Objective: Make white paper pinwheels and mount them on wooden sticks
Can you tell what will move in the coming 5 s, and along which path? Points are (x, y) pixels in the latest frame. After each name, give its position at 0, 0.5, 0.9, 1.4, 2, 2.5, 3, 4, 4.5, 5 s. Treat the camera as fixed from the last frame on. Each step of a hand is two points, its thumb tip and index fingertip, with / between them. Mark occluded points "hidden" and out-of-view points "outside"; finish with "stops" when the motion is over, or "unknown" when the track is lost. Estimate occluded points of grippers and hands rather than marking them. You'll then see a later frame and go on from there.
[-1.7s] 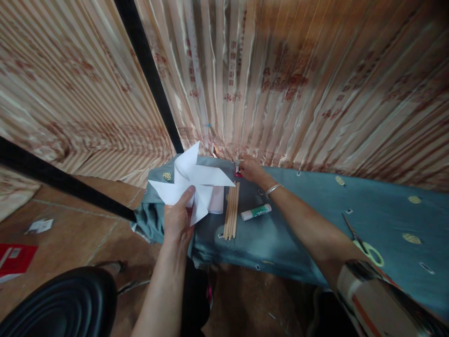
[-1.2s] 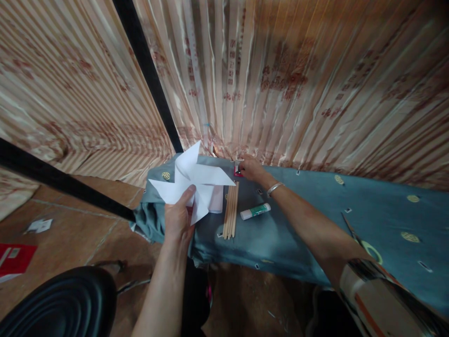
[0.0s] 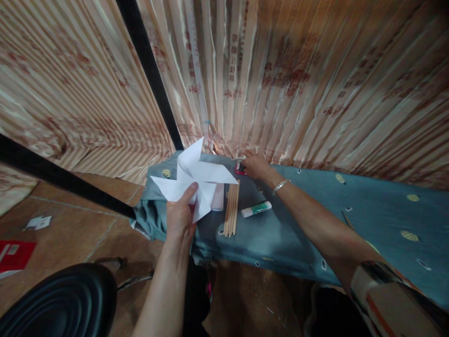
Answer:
white paper pinwheel: (195, 180) (196, 180) (197, 180) (207, 181) (275, 202) (295, 205) (302, 212) (316, 222) stops
metal thumbtack: hidden hidden hidden (258, 167) hidden hidden (349, 231) (323, 228) stops
left hand: (197, 185)/(187, 174) (198, 184)/(190, 176) (199, 183)/(190, 176) (209, 184)/(200, 176) (280, 204)/(263, 191) (298, 206)/(288, 200) (305, 215)/(297, 210) (321, 226)/(313, 221) (322, 228)/(314, 222) (323, 228)/(309, 221)
right hand: (246, 168)/(243, 168) (247, 169)/(245, 170) (246, 167)/(244, 170) (261, 166)/(256, 169) (309, 225)/(302, 221) (310, 225)/(307, 226) (352, 233)/(349, 234) (329, 233)/(325, 231) (327, 232)/(325, 233) (326, 231)/(324, 233)

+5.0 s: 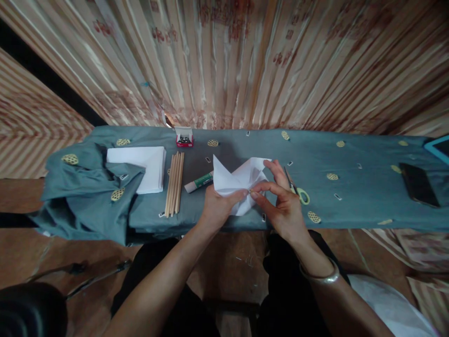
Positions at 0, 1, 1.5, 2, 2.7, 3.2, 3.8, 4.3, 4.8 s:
right hand: (253, 193)/(252, 195) (251, 194)/(258, 182) (252, 196)/(259, 175) (251, 195)/(257, 177) (248, 195)/(254, 178) (248, 195)/(252, 180) (247, 195)/(251, 183) stops

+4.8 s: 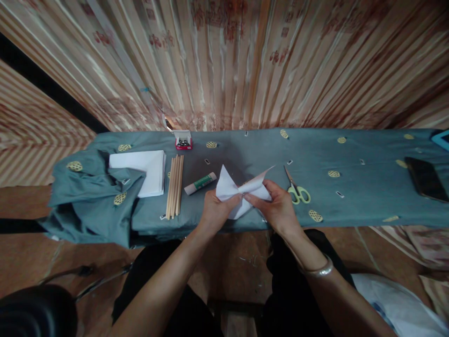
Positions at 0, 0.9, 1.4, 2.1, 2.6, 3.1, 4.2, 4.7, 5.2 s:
white paper pinwheel: (243, 194) (244, 195) (243, 197) (256, 196) (253, 197) (256, 197) (294, 221) (304, 224) (300, 226)
metal thumbtack: hidden (245, 197) (244, 199) (258, 198) (255, 199) (258, 199) hidden hidden hidden
wooden stick: hidden hidden hidden hidden hidden (172, 189) (251, 208) (256, 212) (254, 216)
right hand: (245, 195)/(248, 187) (247, 198)/(250, 188) (245, 199)/(248, 190) (258, 200)/(263, 190) (255, 199)/(261, 190) (259, 200)/(263, 191) (306, 224)/(297, 207) (312, 228)/(304, 206) (304, 224)/(299, 211)

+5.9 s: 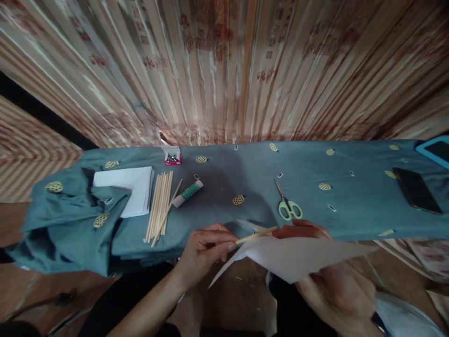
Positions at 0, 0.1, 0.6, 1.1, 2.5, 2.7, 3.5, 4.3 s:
white paper pinwheel: (277, 253) (277, 235) (262, 223) (253, 221) (248, 264) (246, 265) (246, 267) (247, 275)
wooden stick: (236, 242) (234, 239) (230, 234) (207, 236) (190, 230) (192, 231) (189, 234) (191, 241)
left hand: (238, 243)/(242, 248) (234, 241)/(241, 242) (230, 235)/(232, 247) (241, 246)/(239, 230) (231, 249)/(240, 231) (230, 247)/(239, 231) (227, 250)/(238, 235) (231, 260)/(239, 245)
right hand: (288, 248)/(281, 238) (282, 237)/(281, 226) (264, 225)/(261, 220) (253, 223)/(252, 219) (257, 252)/(247, 236) unknown

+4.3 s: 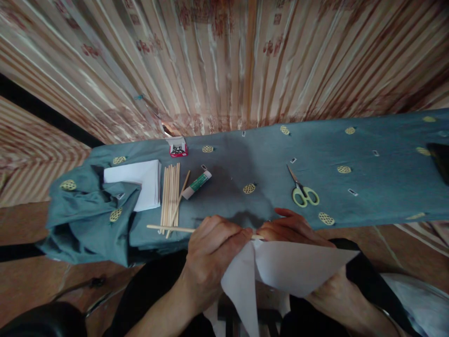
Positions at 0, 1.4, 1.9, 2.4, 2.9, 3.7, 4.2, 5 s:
white paper pinwheel: (267, 265) (223, 179) (226, 176) (228, 174) (232, 173) (249, 167) (252, 168) (260, 180)
metal thumbtack: hidden (223, 183) (226, 176) (228, 173) (232, 172) (249, 166) (252, 166) (261, 179)
wooden stick: (205, 232) hidden (227, 222) (230, 222) (232, 220) (249, 209) (251, 210) (252, 221)
left hand: (249, 251)/(257, 235) (225, 190)/(217, 178) (234, 194)/(226, 189) (243, 200)/(233, 184) (245, 203)/(236, 188) (254, 216)/(248, 207) (260, 217)/(252, 209) (260, 228)/(253, 221)
right hand: (272, 252)/(259, 238) (250, 223)/(244, 204) (222, 242)/(221, 245) (225, 240)/(227, 246) (228, 238)/(227, 241) (243, 232)/(242, 237) (246, 233)/(239, 232) (307, 186)/(282, 184)

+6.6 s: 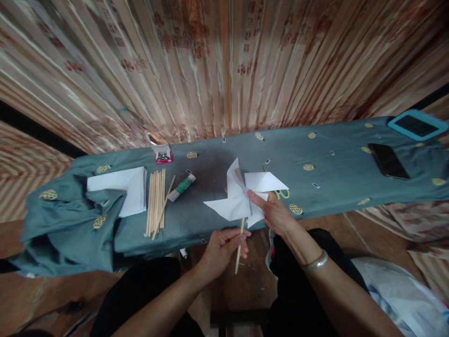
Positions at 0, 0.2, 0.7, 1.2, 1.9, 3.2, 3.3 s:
white paper pinwheel: (246, 194) (245, 194) (242, 198) (232, 202) (228, 213) stops
metal thumbtack: hidden hidden hidden (232, 200) (229, 211) stops
wooden stick: (241, 232) (241, 233) (240, 238) (231, 245) (231, 256) stops
left hand: (250, 233)/(254, 238) (249, 234)/(253, 239) (248, 238)/(251, 245) (238, 241)/(244, 244) (238, 250)/(243, 253) (237, 249)/(242, 257) (238, 249)/(242, 258)
right hand: (246, 191)/(238, 192) (246, 192)/(238, 192) (242, 197)/(237, 198) (248, 197)/(244, 208) (235, 208)/(248, 205) (231, 213)/(240, 204) (232, 213)/(240, 203)

